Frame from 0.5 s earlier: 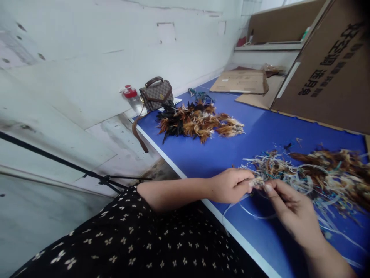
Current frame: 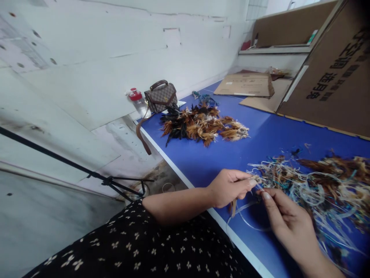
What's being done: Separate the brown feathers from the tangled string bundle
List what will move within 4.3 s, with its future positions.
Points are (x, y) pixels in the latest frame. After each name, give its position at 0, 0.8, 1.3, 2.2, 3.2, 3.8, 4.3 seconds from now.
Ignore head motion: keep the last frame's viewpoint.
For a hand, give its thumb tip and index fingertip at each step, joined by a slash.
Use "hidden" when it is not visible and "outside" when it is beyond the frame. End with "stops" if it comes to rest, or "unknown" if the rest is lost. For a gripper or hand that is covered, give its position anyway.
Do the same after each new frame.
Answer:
small brown feather bundle tied with string: (246, 188) (254, 185) (266, 209) (262, 193) (265, 209) (257, 199) (257, 208)
left hand: (260, 184)/(257, 188) (256, 183)/(259, 187) (254, 206)/(258, 212) (251, 200)/(255, 203) (248, 206)/(251, 213) (269, 190)/(268, 194) (258, 187)/(272, 199)
right hand: (261, 199)/(255, 193) (262, 199)/(257, 204) (270, 198)/(272, 212) (266, 201)/(269, 212) (267, 200)/(268, 209) (275, 191)/(271, 186) (274, 195)/(266, 188)

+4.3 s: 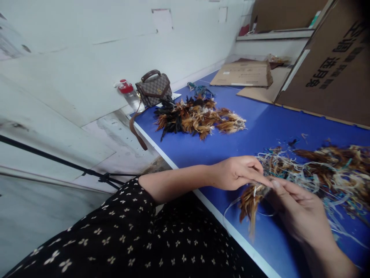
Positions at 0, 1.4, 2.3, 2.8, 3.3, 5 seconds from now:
small brown feather bundle tied with string: (253, 199) (258, 179) (252, 192) (255, 204) (244, 209) (248, 197)
left hand: (254, 179)/(267, 190) (258, 179)/(251, 179) (264, 183)/(259, 182) (266, 193)/(262, 188) (263, 206)/(251, 192) (262, 191)/(252, 181)
right hand: (270, 186)/(262, 179) (260, 190)/(262, 201) (267, 184)/(265, 180) (263, 186)/(260, 194) (268, 188)/(268, 197) (259, 193)/(262, 177)

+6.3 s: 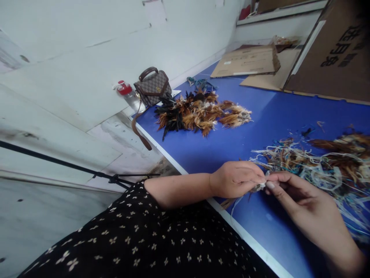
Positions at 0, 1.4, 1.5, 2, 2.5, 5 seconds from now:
small brown feather bundle tied with string: (253, 188) (252, 200) (251, 200) (242, 197) (242, 197) (245, 194)
short white string piece: (233, 209) hidden hidden hidden hidden (217, 202)
left hand: (259, 185)/(260, 189) (271, 189)/(256, 179) (269, 189)/(253, 178) (264, 194)/(253, 173) (263, 194)/(257, 182) (255, 184)/(247, 179)
right hand: (267, 184)/(265, 180) (268, 188)/(274, 198) (268, 187)/(275, 198) (265, 188)/(266, 194) (263, 184)/(266, 188) (276, 180)/(274, 168)

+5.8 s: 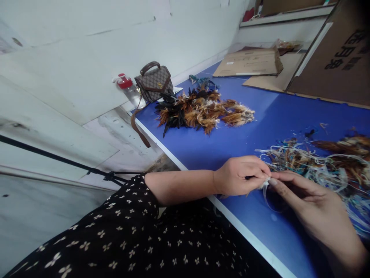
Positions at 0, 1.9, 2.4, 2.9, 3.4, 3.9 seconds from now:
small brown feather bundle tied with string: (261, 183) hidden hidden (267, 173) (269, 177) (270, 180)
short white string piece: (215, 208) (215, 202) (228, 168) (238, 142) stops
left hand: (269, 183)/(262, 185) (216, 192)/(218, 192) unknown

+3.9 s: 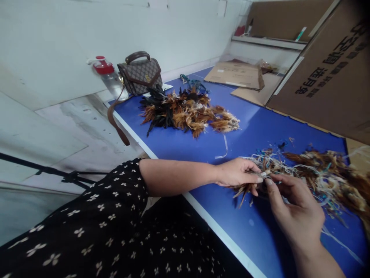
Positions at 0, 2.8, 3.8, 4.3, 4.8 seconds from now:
small brown feather bundle tied with string: (250, 186) (227, 129) (218, 116) (223, 133) (229, 141)
large metal scissors: hidden (263, 198) hidden hidden (241, 173)
left hand: (267, 182)/(262, 178) (242, 130)/(235, 131) (224, 98)/(224, 100) (241, 121)/(241, 122) (248, 132)/(238, 135)
right hand: (268, 182)/(271, 176) (256, 214)/(242, 211) unknown

